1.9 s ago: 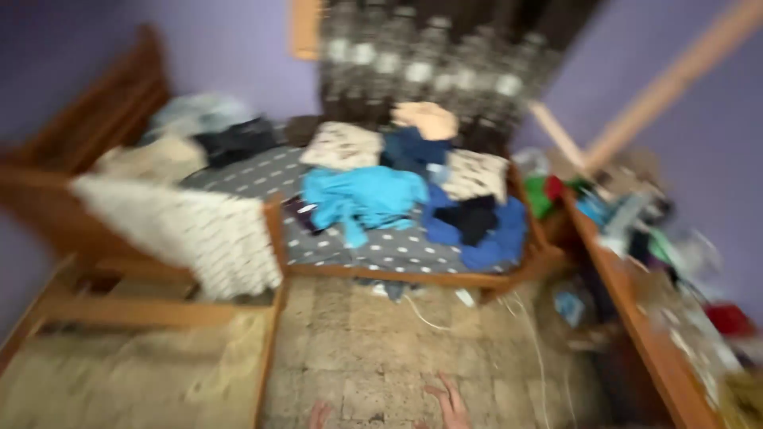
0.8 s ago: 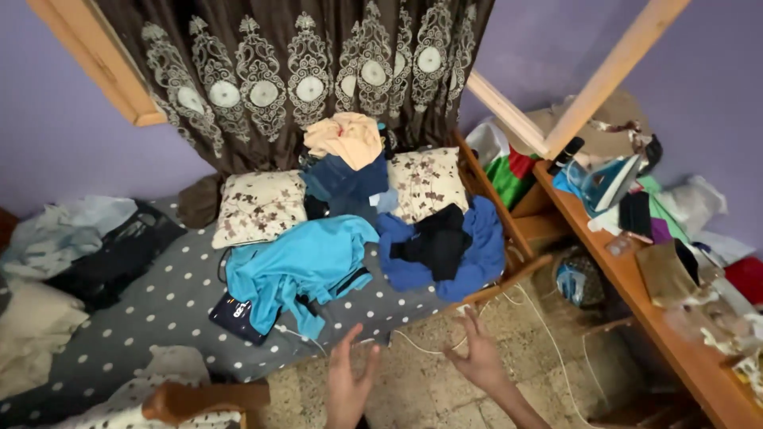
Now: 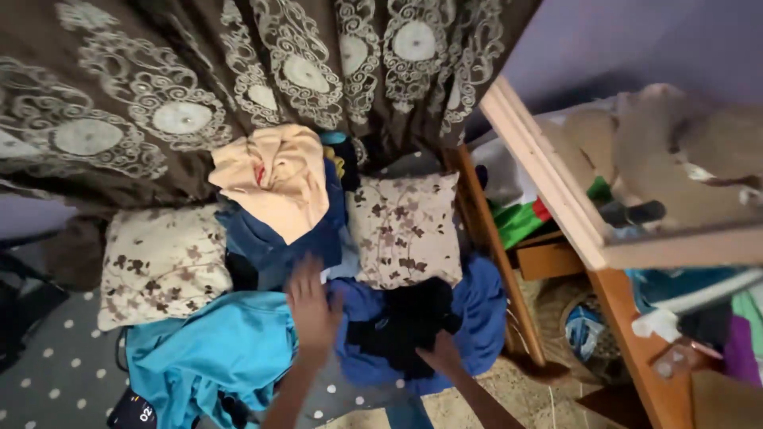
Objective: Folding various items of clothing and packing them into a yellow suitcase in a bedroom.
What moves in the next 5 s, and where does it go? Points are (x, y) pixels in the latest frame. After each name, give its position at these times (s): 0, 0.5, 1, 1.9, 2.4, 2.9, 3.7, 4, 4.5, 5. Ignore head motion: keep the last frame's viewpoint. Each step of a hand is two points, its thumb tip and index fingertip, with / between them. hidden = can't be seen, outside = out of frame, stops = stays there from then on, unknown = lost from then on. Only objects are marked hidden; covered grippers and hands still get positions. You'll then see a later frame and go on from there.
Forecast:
peach shirt: (274, 179) (268, 180) (182, 287) (171, 269) stops
dark blue jeans: (277, 244) (277, 244) (277, 244) (214, 320) (193, 309) stops
black and yellow floral shorts: (335, 161) (335, 161) (335, 161) (263, 185) (248, 260) outside outside outside outside outside
left hand: (342, 292)/(314, 261) (265, 241)/(252, 220) (163, 366)/(127, 381) (158, 336)/(156, 310) (150, 387)/(153, 364) outside outside outside unknown
right hand: (416, 348)/(435, 329) (413, 335)/(433, 329) (323, 261)/(342, 230) (236, 221)/(241, 201) (228, 342)/(217, 321) outside outside outside unknown

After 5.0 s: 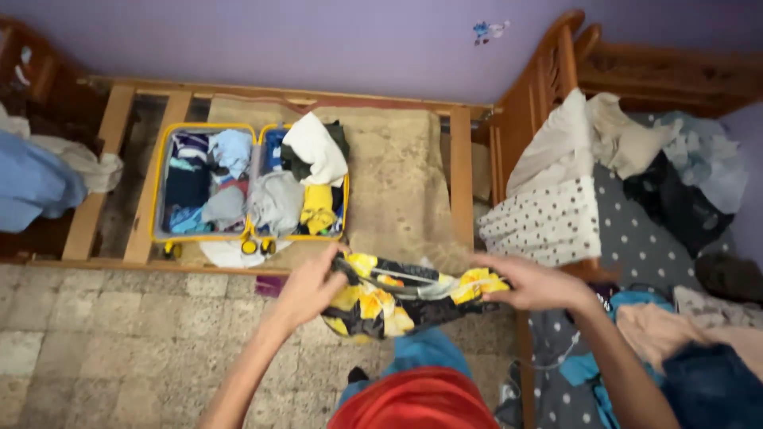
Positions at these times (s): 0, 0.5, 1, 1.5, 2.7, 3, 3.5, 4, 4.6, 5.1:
black and yellow floral shorts: (405, 296) (416, 158) (398, 112) (387, 185) (385, 188) (384, 193) (385, 197) (387, 208) (383, 199) (375, 211)
left hand: (344, 276)/(346, 256) (366, 153)/(367, 146) (358, 148)/(364, 138) (367, 202)/(367, 197) (379, 190)/(385, 177) (370, 176)/(375, 155) (362, 217)/(361, 204) (378, 207)/(359, 189) (382, 212)/(362, 210) (365, 214)/(362, 219)
right hand: (483, 303)/(466, 269) (461, 160)/(459, 150) (435, 160)/(433, 152) (406, 195)/(411, 184) (402, 215)/(401, 202) (377, 184)/(390, 168) (386, 207)/(384, 195) (405, 216)/(416, 216) (386, 196)/(394, 192) (364, 223)/(363, 217)

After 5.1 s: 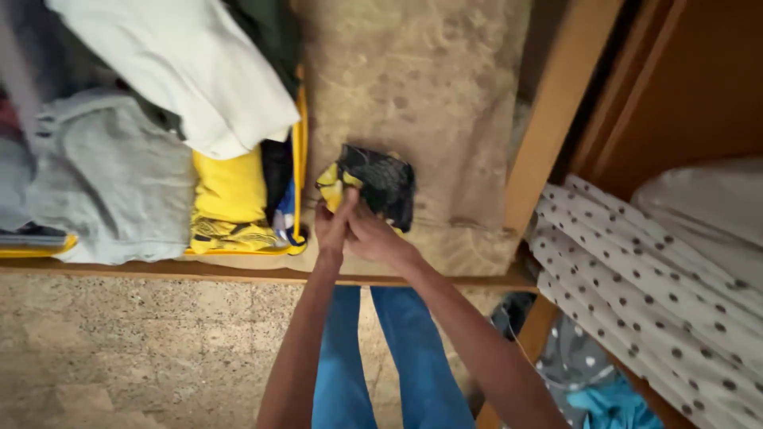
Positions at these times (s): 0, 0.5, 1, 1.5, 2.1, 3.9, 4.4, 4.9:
black and yellow floral shorts: (370, 187) (367, 225) (342, 293) outside outside hidden hidden hidden
left hand: (349, 198)/(341, 194) (357, 229)/(355, 213) (329, 277)/(339, 266) outside outside outside outside (676, 428)/outside
right hand: (344, 229)/(344, 205) (378, 241)/(391, 212) (355, 276)/(354, 258) (15, 278)/(55, 238) outside unknown

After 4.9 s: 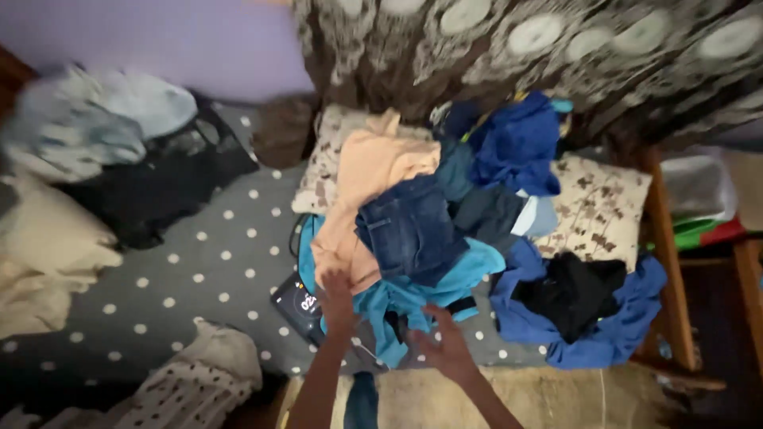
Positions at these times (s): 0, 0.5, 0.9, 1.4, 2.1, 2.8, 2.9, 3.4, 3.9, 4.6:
peach shirt: (364, 179) (371, 168) (509, 184) (509, 203) (482, 249) (492, 255) stops
neon yellow tank top: hidden hidden hidden (488, 129) (464, 143) (571, 326) (593, 407) outside hidden outside
turquoise shirt: (405, 298) (405, 298) (500, 276) (565, 249) (565, 249) (565, 249) (565, 249) (565, 249) (565, 249) hidden
royal blue garment: (519, 145) (519, 145) (519, 145) (533, 129) (526, 168) (526, 168) (526, 168) (526, 168) hidden hidden
left hand: (352, 304)/(343, 266) (378, 265)/(375, 239) (586, 279)/(605, 252) (529, 191)/(508, 144) (517, 237)/(481, 205) (594, 361)/(563, 332) outside/(566, 420) outside unknown
right hand: (413, 336)/(424, 310) (466, 283)/(471, 264) (615, 163)/(607, 159) (488, 167)/(496, 166) (465, 155)/(466, 149) (609, 326)/(616, 324) (579, 392)/(578, 385) outside unknown

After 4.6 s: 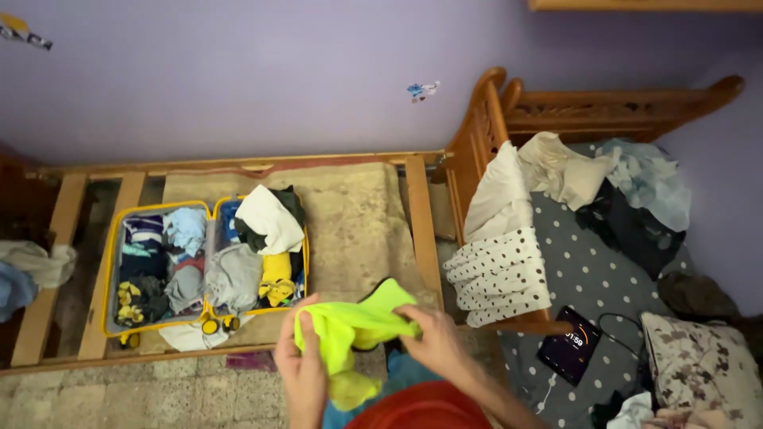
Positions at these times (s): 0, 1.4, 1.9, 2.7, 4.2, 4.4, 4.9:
neon yellow tank top: (352, 334) (390, 249) (372, 254) (348, 245) (362, 230) (352, 255) (374, 307)
left hand: (307, 320)/(319, 302) (387, 281)/(395, 244) (369, 218)/(367, 213) (346, 235)/(354, 229) (285, 234)/(290, 214) (288, 248)/(290, 228) (308, 314)/(307, 302)
right hand: (403, 333)/(397, 313) (414, 212)/(407, 204) (380, 271)/(397, 235) (392, 248)/(382, 235) (434, 209)/(446, 208) (406, 241)/(406, 233) (424, 297)/(426, 291)

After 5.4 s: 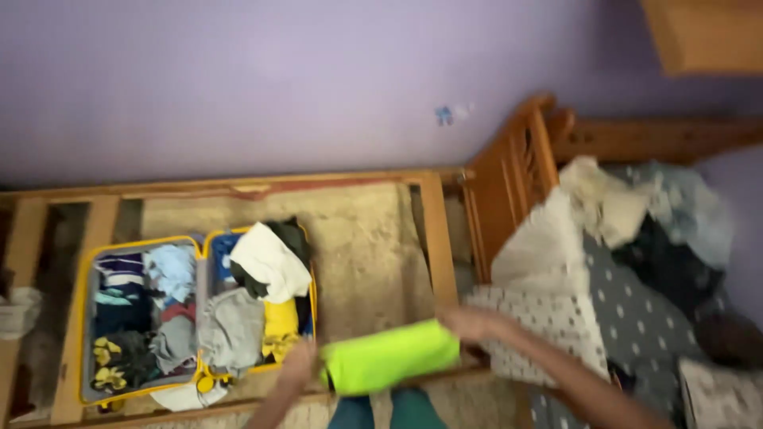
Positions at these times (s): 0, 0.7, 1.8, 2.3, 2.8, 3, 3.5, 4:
neon yellow tank top: (389, 356) (358, 231) (351, 276) (360, 258) (356, 287) (356, 292) (370, 304) (364, 298)
left hand: (317, 355)/(315, 347) (325, 291)/(324, 285) (324, 258)/(314, 241) (334, 242)/(330, 237) (339, 329)/(329, 324) (339, 321)/(326, 325) (351, 329)/(340, 331) (362, 328)/(342, 328)
right hand: (436, 331)/(435, 329) (413, 267)/(407, 259) (366, 243)/(366, 233) (387, 225)/(382, 214) (382, 309)/(383, 291) (385, 289)/(397, 282) (411, 297)/(417, 302) (370, 299)/(377, 295)

